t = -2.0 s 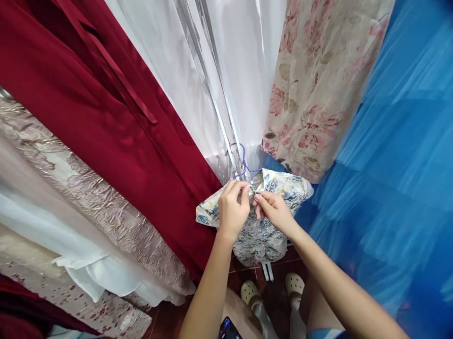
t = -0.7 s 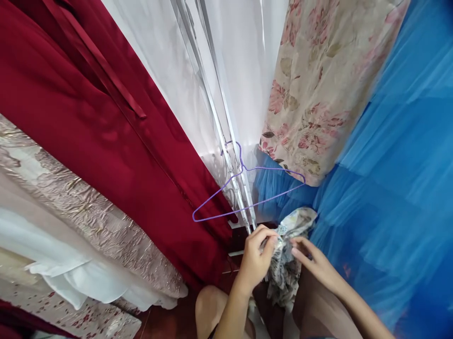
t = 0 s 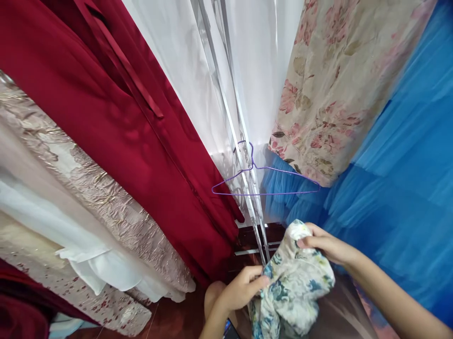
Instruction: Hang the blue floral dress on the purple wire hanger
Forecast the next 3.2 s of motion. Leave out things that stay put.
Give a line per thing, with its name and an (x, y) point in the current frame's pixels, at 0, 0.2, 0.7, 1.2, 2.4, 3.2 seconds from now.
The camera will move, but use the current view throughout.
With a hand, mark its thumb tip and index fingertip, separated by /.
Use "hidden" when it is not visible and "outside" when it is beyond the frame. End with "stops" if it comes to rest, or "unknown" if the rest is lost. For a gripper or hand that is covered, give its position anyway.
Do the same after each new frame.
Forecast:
blue floral dress: (294, 281) (279, 267) (263, 249) (253, 233) (253, 242) (274, 239)
purple wire hanger: (259, 181) (259, 181) (259, 181) (259, 181) (262, 187) (251, 187)
left hand: (271, 280)/(274, 285) (246, 261)/(247, 269) (216, 243)/(217, 247) (212, 205)/(212, 206) (229, 195)/(229, 189) (214, 192)/(217, 192)
right hand: (298, 245)/(297, 242) (281, 228)/(283, 230) (271, 207)/(263, 197) (270, 201)/(270, 202) (290, 214)/(291, 194) (306, 204)/(319, 215)

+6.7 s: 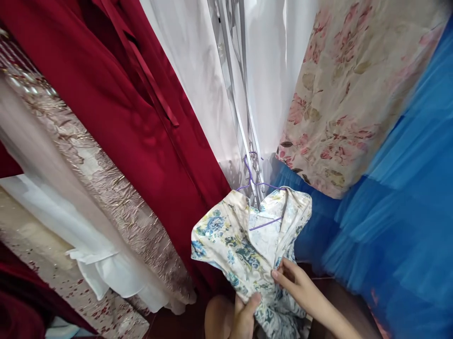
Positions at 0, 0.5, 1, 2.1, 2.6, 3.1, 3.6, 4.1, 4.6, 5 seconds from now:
blue floral dress: (251, 254) (251, 248) (254, 241) (258, 237) (258, 238) (259, 239) (260, 240) (260, 243) stops
left hand: (254, 281)/(249, 265) (257, 281)/(250, 267) (269, 289)/(263, 277) (272, 286)/(273, 299) (273, 287)/(274, 299) (274, 287)/(277, 296) (277, 287)/(277, 295) (278, 289)/(278, 296) stops
right hand: (273, 271)/(279, 279) (267, 275)/(278, 292) (274, 288)/(284, 301) (270, 281)/(273, 291) (274, 274)/(276, 289) (275, 264)/(276, 277) (273, 255)/(273, 264) (274, 248)/(274, 256) (273, 240)/(273, 249) (271, 234)/(271, 243)

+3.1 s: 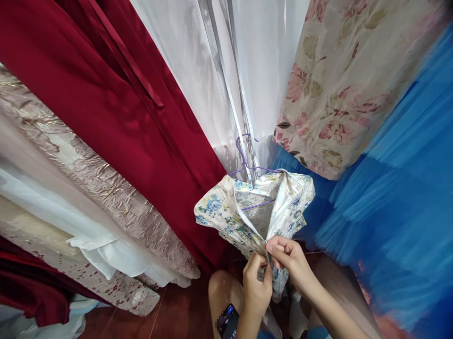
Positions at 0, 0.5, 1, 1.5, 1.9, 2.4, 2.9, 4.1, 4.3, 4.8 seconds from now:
blue floral dress: (253, 221) (255, 222) (255, 226) (255, 226) (257, 225) (258, 227) (259, 228) (260, 226) (262, 227) (263, 223)
left hand: (268, 264)/(270, 271) (271, 264)/(270, 270) (272, 265)/(272, 271) (273, 266)/(273, 272) (273, 266)/(273, 272) (274, 270)/(275, 275) (275, 272)/(275, 278) (272, 265)/(275, 266) (259, 239)/(260, 233) (255, 194)/(258, 198)
right hand: (268, 244)/(269, 256) (267, 236)/(267, 244) (267, 229)/(268, 237) (266, 223)/(266, 231) (264, 217)/(265, 225) (264, 210)/(265, 218) (263, 204)/(263, 211) (263, 199)/(263, 203) stops

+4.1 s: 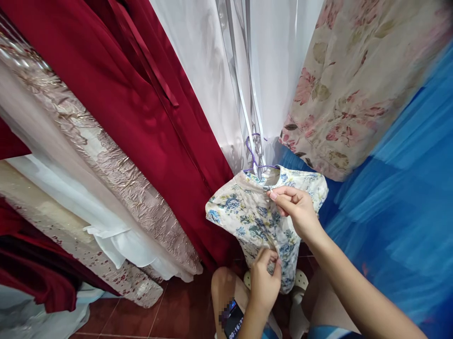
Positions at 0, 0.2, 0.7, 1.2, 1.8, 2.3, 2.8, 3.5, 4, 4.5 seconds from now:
blue floral dress: (266, 221) (269, 220) (270, 217) (269, 214) (272, 206) (273, 212) (274, 226) (295, 261) (294, 275) (318, 261)
left hand: (276, 261)/(280, 261) (265, 234)/(266, 228) (263, 190)/(266, 193) (259, 185)/(260, 190) (209, 183)/(212, 186) (200, 194)/(204, 197) (244, 211)/(247, 214) (290, 229)/(291, 238) (275, 241)/(286, 246) (284, 276)/(281, 273)
right hand: (272, 194)/(270, 199) (272, 196)/(271, 201) (270, 195)/(269, 199) (269, 198)/(268, 202) (275, 226)/(277, 233) (272, 239)/(275, 247) (285, 250)/(287, 260) (286, 272)/(274, 246) (298, 275)/(280, 259) (324, 215)/(326, 223)

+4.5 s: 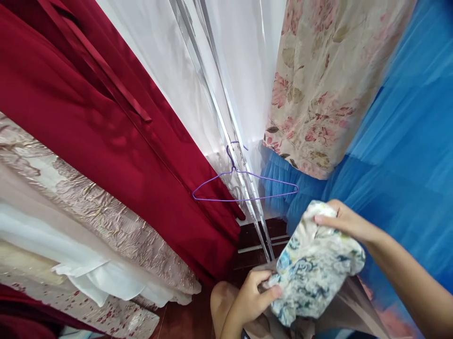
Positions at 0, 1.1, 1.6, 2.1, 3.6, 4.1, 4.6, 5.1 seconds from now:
blue floral dress: (313, 268) (264, 225) (255, 217) (258, 224) hidden (253, 243) (264, 240) (261, 232)
purple wire hanger: (241, 186) (231, 189) (235, 178) (238, 179) hidden (254, 192) (255, 189) (257, 190)
left hand: (281, 289)/(279, 285) (210, 229)/(212, 228) (200, 185)/(206, 181) (201, 197)/(203, 197) unknown
right hand: (312, 220)/(316, 227) (262, 176)/(261, 179) (263, 182)/(261, 185) (302, 184)/(289, 190) unknown

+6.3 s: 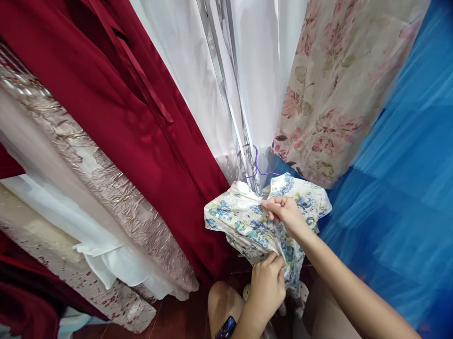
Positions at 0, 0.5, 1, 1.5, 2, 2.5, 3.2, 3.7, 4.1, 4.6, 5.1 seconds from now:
blue floral dress: (265, 226) (265, 225) (269, 224) (276, 208) (272, 231) (278, 215) (285, 214) (288, 264) (282, 284) (300, 274) (262, 240)
left hand: (277, 272)/(286, 272) (271, 242)/(276, 241) (259, 188)/(259, 192) (204, 187)/(205, 193) (199, 203)/(202, 204) (238, 219)/(239, 219) (273, 228)/(276, 234) (284, 234)/(289, 236) (272, 261)/(278, 266) (252, 276)/(244, 279) (209, 201)/(215, 201)
right hand: (262, 200)/(270, 215) (262, 189)/(264, 197) (261, 197)/(268, 204) (264, 223)/(273, 232) (295, 226)/(300, 237) (284, 242)/(275, 237) (285, 217)/(292, 202) (288, 228)/(270, 242) (293, 269)/(284, 263) (320, 236)/(320, 235) (285, 228)/(286, 230)

